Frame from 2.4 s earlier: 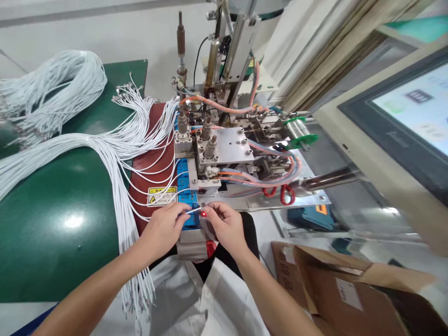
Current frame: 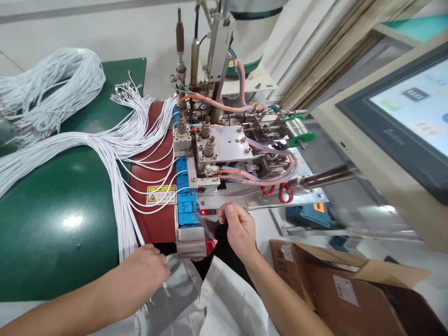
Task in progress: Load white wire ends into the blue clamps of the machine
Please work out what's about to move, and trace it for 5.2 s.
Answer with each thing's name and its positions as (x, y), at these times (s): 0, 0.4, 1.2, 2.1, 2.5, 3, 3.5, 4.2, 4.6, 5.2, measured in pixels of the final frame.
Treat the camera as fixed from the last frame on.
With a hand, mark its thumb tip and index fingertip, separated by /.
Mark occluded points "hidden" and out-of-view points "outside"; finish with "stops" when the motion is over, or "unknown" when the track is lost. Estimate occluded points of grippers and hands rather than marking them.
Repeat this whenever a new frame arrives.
white cable: (134, 238) (148, 216) (150, 214) (146, 217) (147, 215) (146, 216) (146, 216) (144, 217) (140, 214) (139, 216)
left hand: (161, 272)/(160, 288) (192, 222)/(198, 223) (194, 215)/(201, 216) (192, 221)/(197, 226) (192, 215)/(193, 221) (193, 217)/(195, 221) (193, 217)/(197, 221) (191, 213)/(197, 212) (183, 209)/(188, 208) (180, 208)/(184, 211)
right hand: (228, 204)/(222, 221) (217, 221)/(208, 219) (208, 210)/(203, 216) (203, 216)/(202, 219) (200, 214)/(200, 224) (202, 212)/(202, 217) (204, 212)/(203, 219) (203, 210)/(202, 215) (205, 206)/(203, 212) (202, 206)/(202, 213)

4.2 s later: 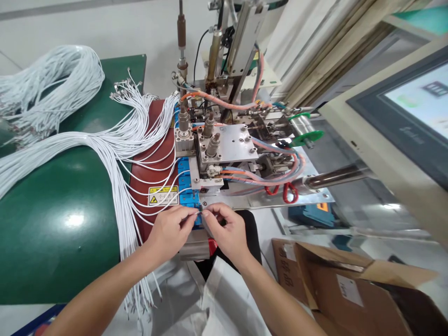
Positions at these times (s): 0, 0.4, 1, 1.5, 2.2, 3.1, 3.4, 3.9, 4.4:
white cable: hidden hidden hidden hidden (139, 238) (149, 221) stops
left hand: (194, 215)/(200, 214) (186, 211)/(190, 210) (182, 209)/(187, 212) (182, 210)/(186, 212) (156, 276)/(157, 287) (204, 221)/(209, 220) (204, 221)/(211, 225) (200, 221)/(206, 223) (199, 221)/(201, 224)
right hand: (207, 212)/(205, 217) (208, 207)/(206, 213) (205, 207)/(205, 214) (204, 200)/(209, 215) (233, 202)/(226, 217) (215, 217)/(212, 218) (215, 216)/(213, 221) (211, 217)/(210, 223) (209, 215)/(210, 225)

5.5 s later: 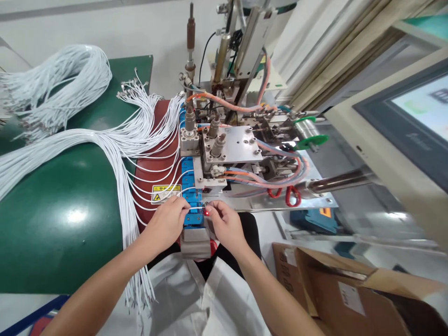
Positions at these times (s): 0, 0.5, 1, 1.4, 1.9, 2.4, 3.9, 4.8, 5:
white cable: (142, 221) (143, 220) (143, 220) (143, 221) (143, 222) (151, 215) stops
left hand: (186, 209)/(190, 212) (186, 208)/(190, 212) (186, 207)/(190, 212) (185, 207)/(191, 212) (187, 209)/(189, 213) (172, 265)/(174, 270) (204, 217)/(210, 220) (205, 218)/(206, 222) (203, 216)/(204, 221)
right hand: (208, 206)/(208, 214) (211, 207)/(210, 213) (209, 206)/(209, 214) (211, 202)/(209, 211) (207, 201)/(211, 216) (234, 202)/(226, 218) (217, 213)/(213, 216) (211, 213)/(210, 219) (212, 212)/(210, 219)

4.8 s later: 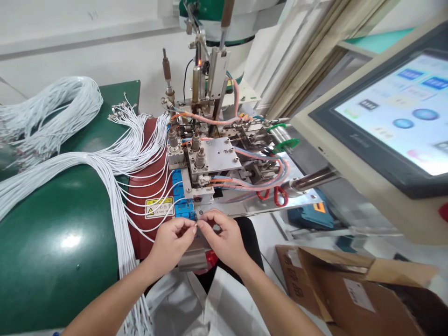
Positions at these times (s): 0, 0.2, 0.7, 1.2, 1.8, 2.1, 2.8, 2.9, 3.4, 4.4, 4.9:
white cable: (147, 237) (147, 236) (146, 235) (146, 235) (145, 239) (144, 241) (143, 241) (143, 241) (142, 243) (138, 239) (136, 231)
left hand: (196, 227)/(198, 232) (194, 226)/(196, 231) (194, 225)/(195, 229) (192, 222)/(193, 226) (190, 226)/(196, 229) (190, 229)/(198, 230) (189, 224)/(192, 226) (189, 226)/(193, 228) (190, 226)/(198, 221) (178, 220)/(183, 222) (173, 231)/(182, 222)
right hand: (202, 222)/(201, 228) (202, 221)/(201, 228) (199, 221)/(198, 224) (198, 220)/(197, 224) (197, 221)/(197, 227) (200, 224)/(199, 229) (197, 221)/(196, 224) (198, 221)/(197, 221) (201, 222)/(199, 226) (198, 210)/(202, 222) (215, 204)/(211, 215)

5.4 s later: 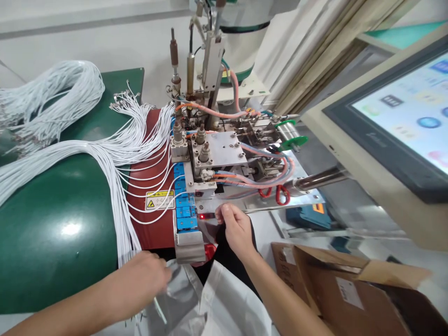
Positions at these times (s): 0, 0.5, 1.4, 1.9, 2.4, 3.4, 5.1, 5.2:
white cable: (135, 245) (151, 219) (153, 216) (154, 216) (148, 226) (137, 232) (145, 217) (145, 217)
left hand: (174, 278)/(168, 287) (196, 229)/(201, 228) (193, 222)/(198, 224) (192, 222)/(195, 223) (193, 230)/(197, 237) (185, 218)/(191, 213) (172, 284)/(168, 294) (160, 278)/(155, 296)
right hand: (224, 203)/(220, 219) (211, 223)/(205, 227) (202, 218)/(201, 223) (201, 219)/(200, 224) (201, 227)/(203, 234) (204, 212)/(203, 219) (222, 201)/(216, 215) (225, 202)/(215, 215)

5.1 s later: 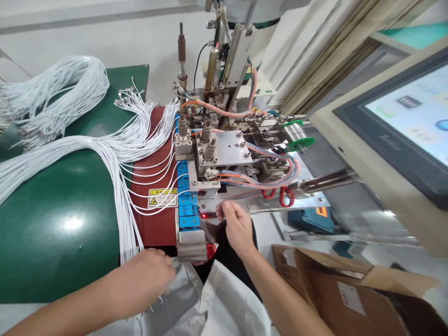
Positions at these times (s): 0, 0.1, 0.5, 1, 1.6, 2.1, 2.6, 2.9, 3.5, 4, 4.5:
white cable: hidden (138, 239) (149, 223) (151, 224) (152, 224) (151, 223) (151, 223) (151, 223) (149, 224) (144, 220) (141, 223)
white cable: hidden (136, 242) (147, 225) (151, 230) stops
left hand: (173, 281)/(169, 292) (161, 276)/(157, 293) (195, 239)/(205, 239) (198, 229)/(202, 211) (196, 220)/(201, 228) (196, 219)/(200, 222) (193, 218)/(198, 220) (195, 221)/(200, 227) (194, 220)/(198, 223) (186, 215)/(191, 213) (182, 210)/(186, 214)
right hand: (225, 201)/(219, 215) (229, 202)/(218, 215) (239, 220)/(214, 226) (211, 223)/(209, 227) (207, 218)/(205, 223) (207, 217)/(204, 218) (203, 215)/(202, 221) (205, 218)/(203, 223) (203, 219)/(202, 222) (205, 211)/(204, 217) (203, 208)/(204, 215)

